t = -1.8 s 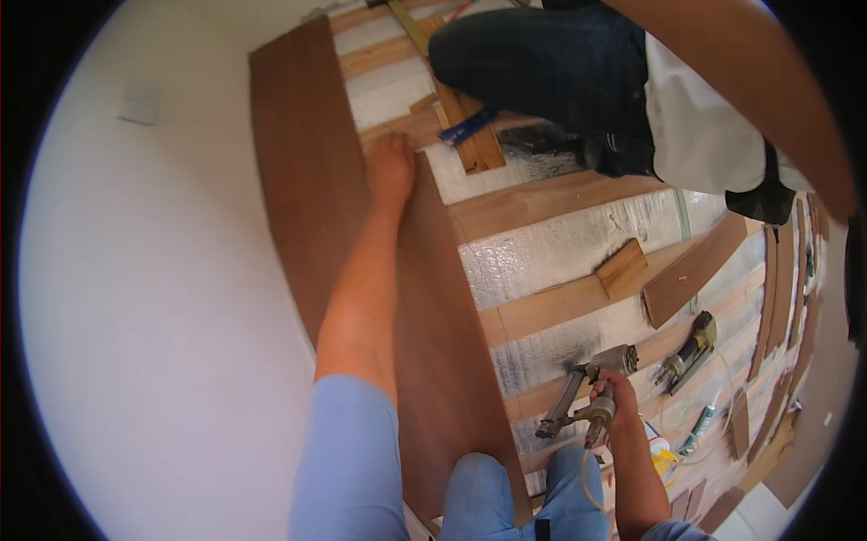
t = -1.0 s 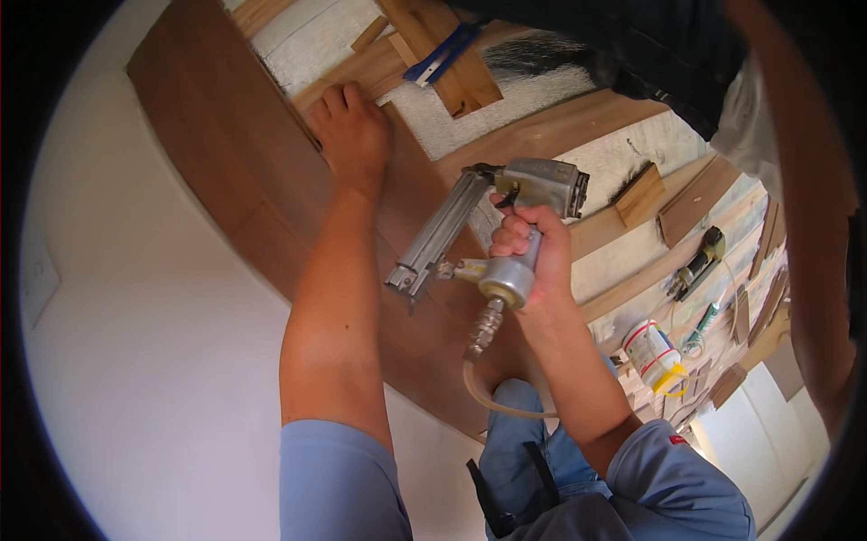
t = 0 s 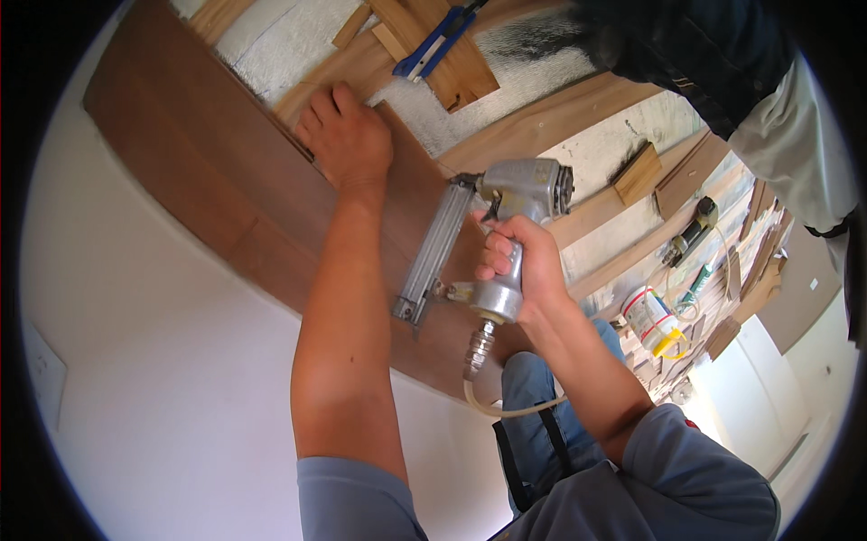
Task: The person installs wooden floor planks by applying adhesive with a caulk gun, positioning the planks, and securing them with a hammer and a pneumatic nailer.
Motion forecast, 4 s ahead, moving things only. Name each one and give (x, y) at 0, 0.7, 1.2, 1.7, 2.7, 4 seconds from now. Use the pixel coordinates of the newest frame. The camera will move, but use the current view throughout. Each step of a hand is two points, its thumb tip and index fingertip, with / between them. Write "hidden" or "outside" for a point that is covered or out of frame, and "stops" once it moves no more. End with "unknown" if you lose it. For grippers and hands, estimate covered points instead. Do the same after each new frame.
silver pneumatic nailer: (497, 220) (519, 261) (539, 301) (543, 305) (551, 334) (554, 344)
left hand: (358, 101)/(347, 88) (351, 104)/(344, 89) (343, 95)/(337, 87) (330, 87)/(321, 75) (444, 225)/(428, 203) unknown
right hand: (499, 222)/(482, 212) (522, 267)/(506, 257) (546, 307)/(527, 296) (547, 315)/(535, 309) (554, 340)/(544, 333) (556, 355)/(546, 346)

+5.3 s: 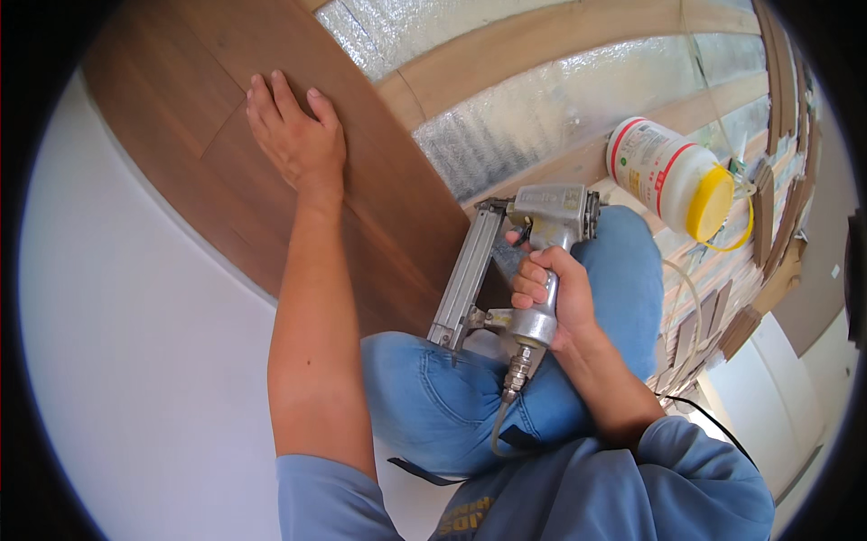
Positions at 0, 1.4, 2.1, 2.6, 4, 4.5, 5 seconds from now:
silver pneumatic nailer: (526, 246) (538, 265) (732, 314) hidden (678, 286) stops
left hand: (314, 91)/(280, 73) (317, 85)/(282, 68) (313, 79)/(274, 64) (448, 194)/(425, 156) (484, 298)/(483, 296) (503, 276)/(513, 267) (510, 272)/(518, 262)
right hand: (537, 255)/(516, 240) (528, 277)/(515, 268) (748, 349)/(736, 332) unknown

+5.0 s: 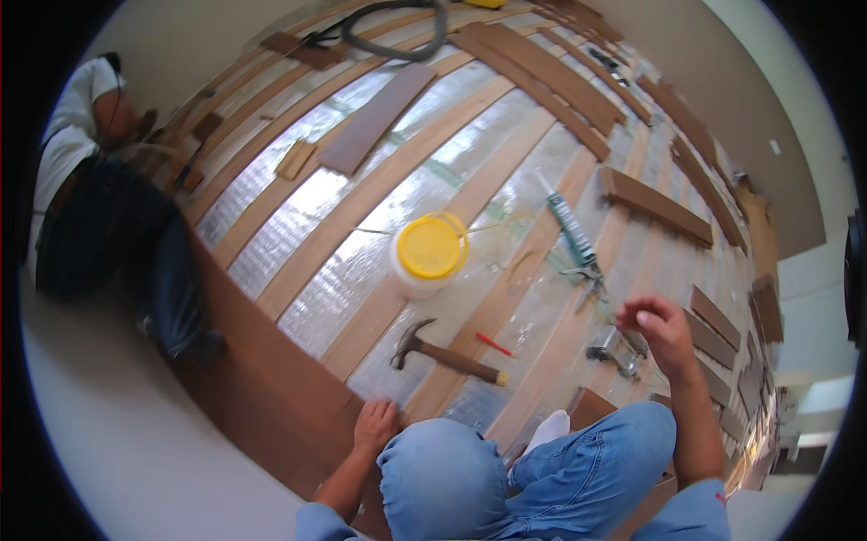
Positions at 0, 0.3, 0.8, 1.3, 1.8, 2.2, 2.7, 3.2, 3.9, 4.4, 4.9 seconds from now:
long brown floor plank: (596, 411) (596, 411) (596, 411) (596, 411) (596, 411) (654, 427) (644, 387) (525, 387) (400, 375) (368, 383) (374, 383)
claw hammer with wooden handle: (444, 357) (444, 357) (444, 357) (444, 357) (444, 357) (444, 357) (444, 357) (444, 357) (444, 357) (439, 348) (481, 311)
left hand: (396, 417)/(396, 406) (391, 414)/(391, 402) (382, 411)/(378, 397) (375, 401)/(372, 389) (359, 384)/(356, 371) (358, 400)/(357, 386) (443, 408)/(441, 398) (513, 396)/(514, 385) (331, 344)/(327, 334) (290, 333)/(286, 324) (291, 330)/(286, 320)
right hand: (642, 316)/(628, 304) (678, 517)/outside (747, 505)/(752, 533) (669, 429)/(662, 428) (600, 444)/(610, 427) (600, 445)/(610, 410) (617, 432)/(623, 391) (528, 412)/(531, 365) (501, 398)/(503, 403) (461, 364)/(460, 343) (500, 329)/(506, 317)

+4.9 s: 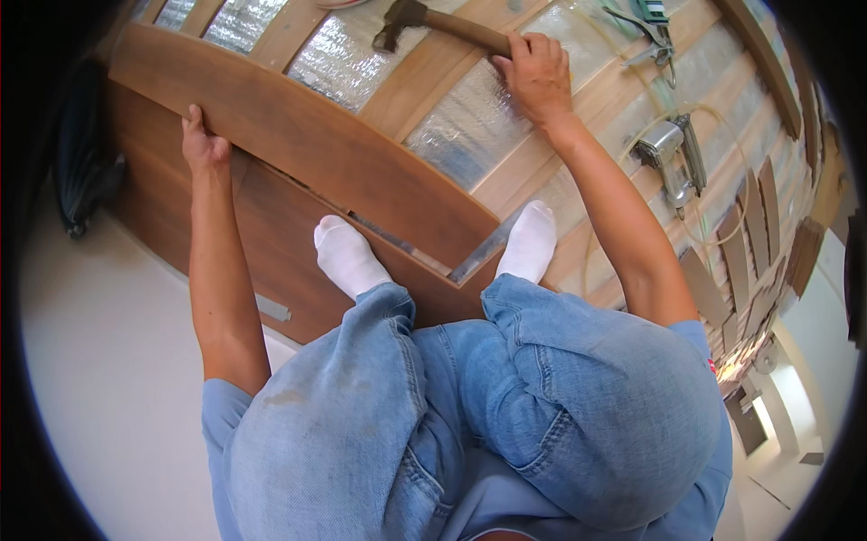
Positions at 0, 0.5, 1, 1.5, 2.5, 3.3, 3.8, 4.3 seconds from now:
long brown floor plank: (312, 142) (309, 154) (319, 119) (366, 110) stops
claw hammer with wooden handle: (458, 27) (499, 41) stops
caulk gun with teal tube: (650, 16) (650, 16) outside (729, 42) hidden hidden hidden hidden
left hand: (191, 105)/(192, 95) (209, 112)/(214, 104) (248, 132)/(259, 155) (304, 152)/(309, 162) (121, 102)/(150, 58) (202, 150)/(186, 144) stops
right hand: (492, 61)/(505, 44) (588, 76)/(596, 63) (656, 38)/(636, 39) (705, 127)/(707, 100) unknown

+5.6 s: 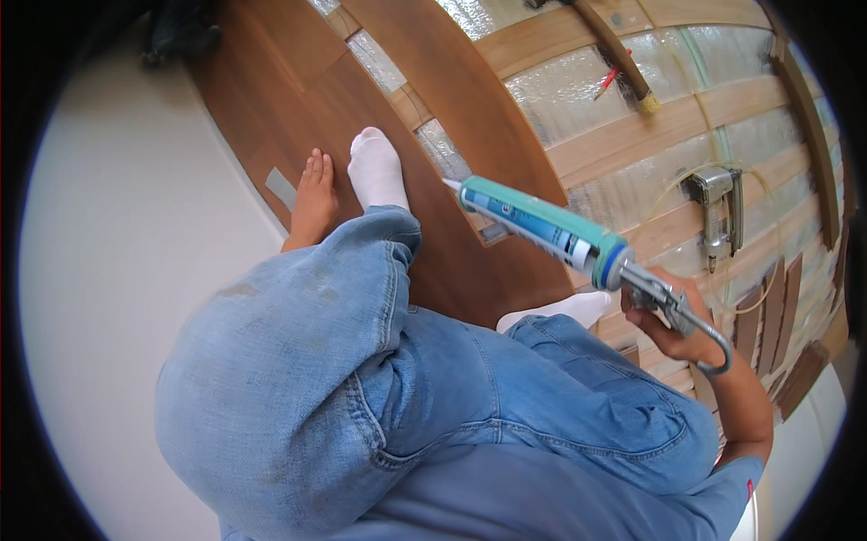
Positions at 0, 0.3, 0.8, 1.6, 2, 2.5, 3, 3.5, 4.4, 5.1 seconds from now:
long brown floor plank: (454, 74) (454, 74) (454, 74) (491, 104) (479, 102) (479, 102) (479, 102) (452, 66) (436, 42) (440, 71)
caulk gun with teal tube: (583, 248) (601, 288) (602, 291) (620, 292) (624, 284) (633, 284) (690, 334) (781, 317) (744, 135) hidden
left hand: (325, 186)/(326, 156) (321, 186)/(323, 155) (326, 187)/(325, 153) (455, 122)/(493, 86) (422, 138)/(433, 116) (412, 133)/(422, 117) (417, 109)/(442, 76) (424, 72)/(489, 50) (372, 20)/outside (347, 13)/outside
right hand: (631, 318)/(628, 290) (640, 359)/(641, 322) (702, 386)/(647, 323) (671, 365)/(665, 323) (683, 350)/(674, 301) (694, 406)/(691, 310) (776, 431)/(755, 395) (752, 369)/(773, 353) (729, 171)/(734, 156) (550, 164)/(557, 168)

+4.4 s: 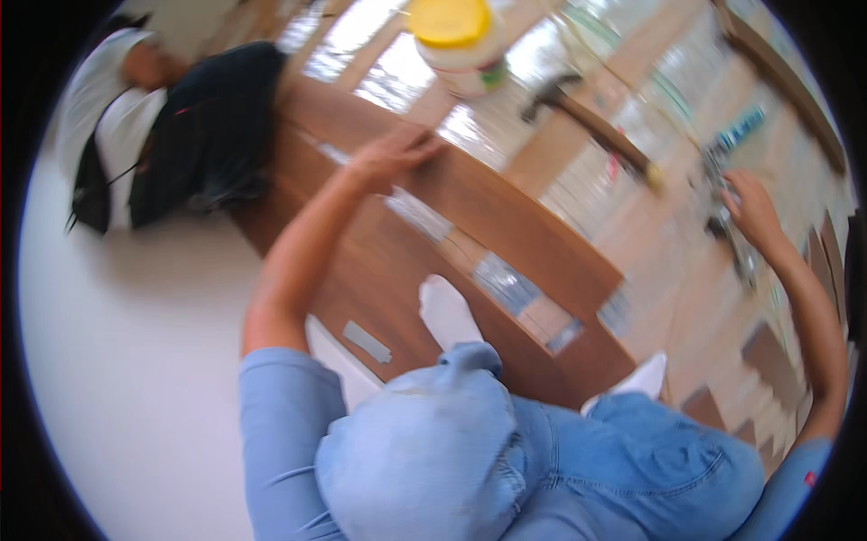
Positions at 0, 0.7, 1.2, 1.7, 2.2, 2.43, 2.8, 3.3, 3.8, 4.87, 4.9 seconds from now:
long brown floor plank: (454, 189) (471, 219) (461, 237) (463, 239) (462, 240) (460, 240) (463, 241) (445, 226) (420, 205) stops
claw hammer with wooden handle: (596, 126) (596, 126) (596, 126) (596, 126) (596, 126) (596, 126) (596, 126) (596, 126) (596, 126) (500, 165) (501, 162)
left hand: (393, 183)/(443, 142) (371, 181)/(430, 146) (359, 196)/(421, 164) (356, 195)/(420, 165) (354, 195)/(420, 164) (349, 195)/(417, 164) (351, 195)/(419, 164) (402, 222)/(434, 180) (347, 139)/(323, 122) stops
right hand: (728, 192)/(726, 174) (581, 265)/(588, 264) (564, 289)/(571, 287) (568, 297)/(582, 294) (566, 298)/(579, 292) (561, 309)/(577, 298) (564, 311)/(580, 297) (571, 315)/(587, 305) (601, 189)/(604, 179) (530, 186)/(535, 165) (529, 182)/(535, 160)

